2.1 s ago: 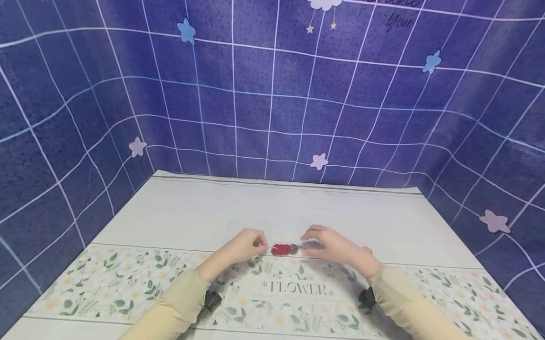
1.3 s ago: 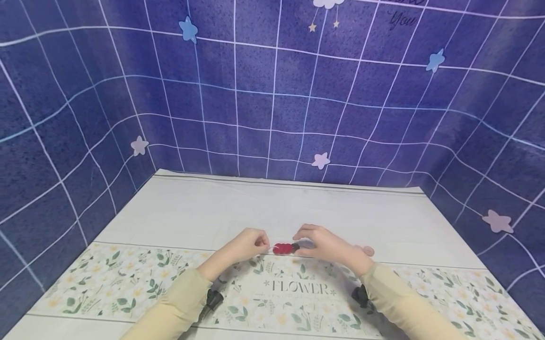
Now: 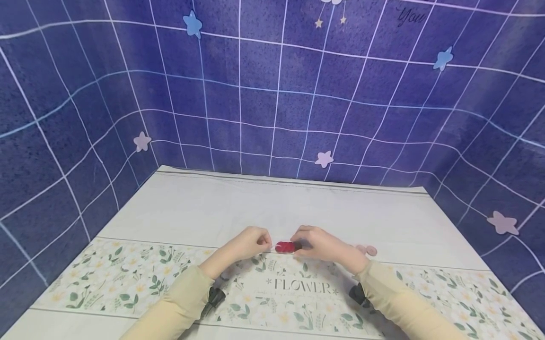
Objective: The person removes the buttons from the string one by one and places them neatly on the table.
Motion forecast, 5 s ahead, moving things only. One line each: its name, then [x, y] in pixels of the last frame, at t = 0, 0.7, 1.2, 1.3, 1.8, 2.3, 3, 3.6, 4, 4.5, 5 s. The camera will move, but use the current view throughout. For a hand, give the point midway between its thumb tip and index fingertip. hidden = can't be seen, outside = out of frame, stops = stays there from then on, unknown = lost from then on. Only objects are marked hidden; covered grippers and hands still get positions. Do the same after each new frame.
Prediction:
dark brown button: [297, 246] [299, 246] [299, 246] [299, 246] [299, 246] [301, 246] [305, 245] [311, 244] [314, 244] [319, 244] [324, 243]
right hand: [286, 249] [286, 250] [287, 250] [287, 251] [287, 250] [290, 250] [296, 248] [301, 247] [304, 247] [309, 247] [313, 246]

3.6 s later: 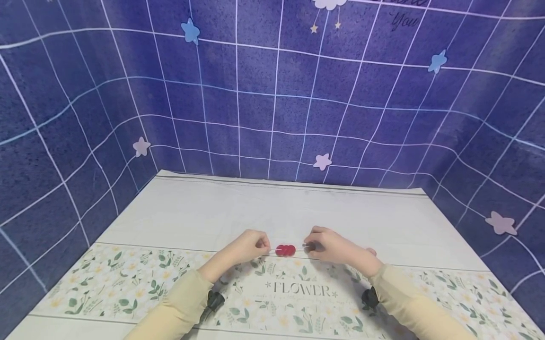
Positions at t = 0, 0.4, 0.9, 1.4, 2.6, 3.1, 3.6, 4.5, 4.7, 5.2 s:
dark brown button: [310, 246] [313, 246] [317, 247] [322, 246] [329, 245] [334, 246] [338, 246] [342, 245] stops
right hand: [300, 249] [303, 250] [308, 249] [312, 249] [321, 246] [325, 247] [328, 247] [333, 246] [334, 246] [337, 246]

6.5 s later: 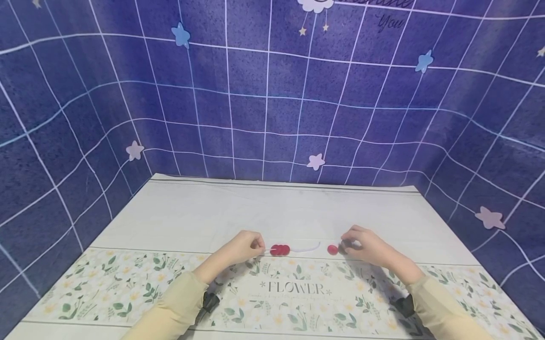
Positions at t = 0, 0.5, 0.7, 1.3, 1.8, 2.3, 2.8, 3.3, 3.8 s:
dark brown button: [347, 243] [351, 244] [352, 244] [360, 245] [363, 246] [366, 246] [370, 247] [376, 247] [382, 247]
right hand: [339, 245] [343, 245] [345, 245] [351, 246] [354, 247] [358, 247] [363, 247] [369, 248] [375, 247]

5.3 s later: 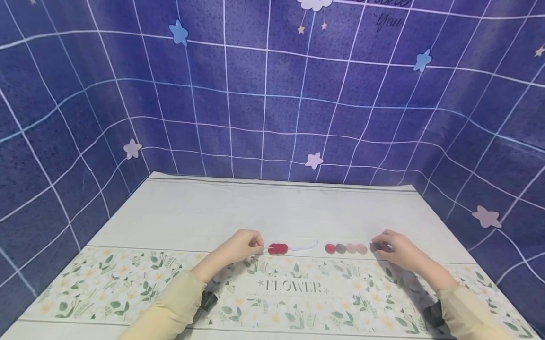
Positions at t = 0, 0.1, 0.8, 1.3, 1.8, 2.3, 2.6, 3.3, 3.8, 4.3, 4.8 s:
right hand: [368, 247] [368, 247] [366, 249] [365, 247] [362, 245] [352, 246] [347, 246] [338, 245] [329, 245] [320, 244] [315, 243]

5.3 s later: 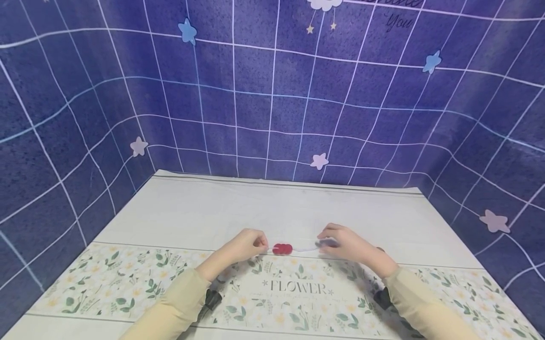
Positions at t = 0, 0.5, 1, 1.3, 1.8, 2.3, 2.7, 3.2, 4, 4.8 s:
right hand: [314, 244] [306, 244] [297, 244] [292, 244] [287, 246] [284, 248] stops

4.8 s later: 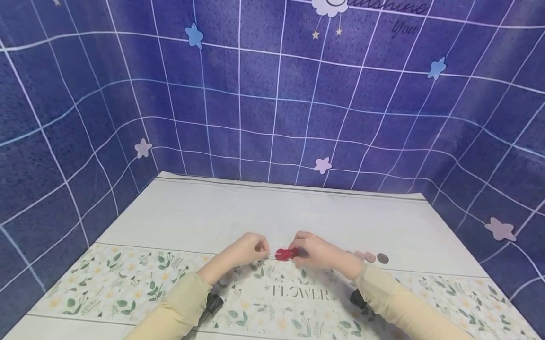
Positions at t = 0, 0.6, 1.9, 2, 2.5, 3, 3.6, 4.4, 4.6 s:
red button: [294, 252] [301, 251] [310, 249] [311, 249] [315, 250] [317, 250] [322, 250] [326, 249] [327, 249]
right hand: [285, 256] [290, 255] [301, 253] [302, 253] [305, 254] [308, 253] [313, 252] [318, 251] [319, 251]

